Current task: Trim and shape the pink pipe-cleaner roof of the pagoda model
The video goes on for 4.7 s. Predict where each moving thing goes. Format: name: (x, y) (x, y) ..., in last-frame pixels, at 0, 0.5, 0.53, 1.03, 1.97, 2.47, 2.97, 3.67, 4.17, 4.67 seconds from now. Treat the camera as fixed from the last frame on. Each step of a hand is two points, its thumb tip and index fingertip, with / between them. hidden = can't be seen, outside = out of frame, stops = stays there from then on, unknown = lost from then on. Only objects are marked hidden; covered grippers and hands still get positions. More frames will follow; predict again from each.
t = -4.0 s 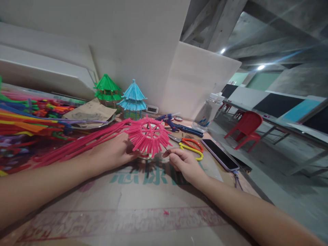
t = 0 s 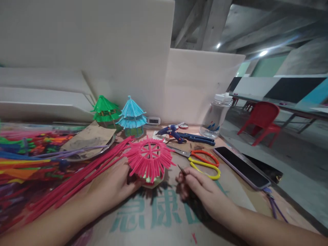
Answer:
small pointed scissors: (184, 174) (205, 220) (213, 227) (181, 172) (177, 178) (178, 178) stops
right hand: (183, 175)/(175, 186) (203, 215)/(214, 227) (204, 228)/(215, 238) (178, 176)/(180, 180) (175, 183)/(170, 177) (175, 183)/(172, 179) (176, 183)/(170, 181) (176, 185)/(170, 187) (175, 184)/(171, 190) (176, 181)/(172, 188)

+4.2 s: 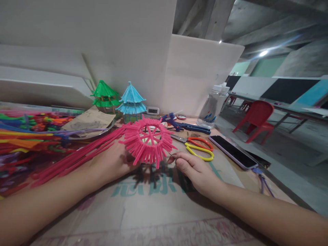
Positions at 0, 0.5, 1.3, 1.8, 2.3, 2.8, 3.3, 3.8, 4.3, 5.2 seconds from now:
left hand: (141, 156)/(143, 156) (141, 157)/(139, 159) (142, 158)/(142, 158) (142, 157)/(139, 160) (142, 156)/(144, 154) (142, 159)/(138, 161) (140, 156)/(143, 156) stops
right hand: (172, 159)/(168, 165) (173, 154)/(169, 164) (172, 157)/(167, 162) (173, 158)/(167, 161) (173, 158)/(167, 160) (172, 160)/(167, 161) (174, 158)/(169, 157) (175, 157)/(169, 157) (175, 157)/(170, 153) (174, 157)/(168, 153)

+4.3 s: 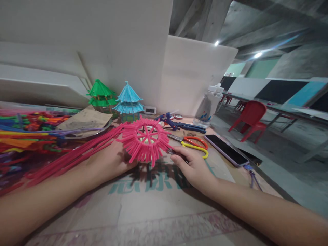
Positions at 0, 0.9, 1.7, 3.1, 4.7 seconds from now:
right hand: (170, 155)/(166, 152) (170, 155)/(164, 151) (170, 155)/(165, 153) (171, 155)/(166, 152) (169, 158)/(171, 161)

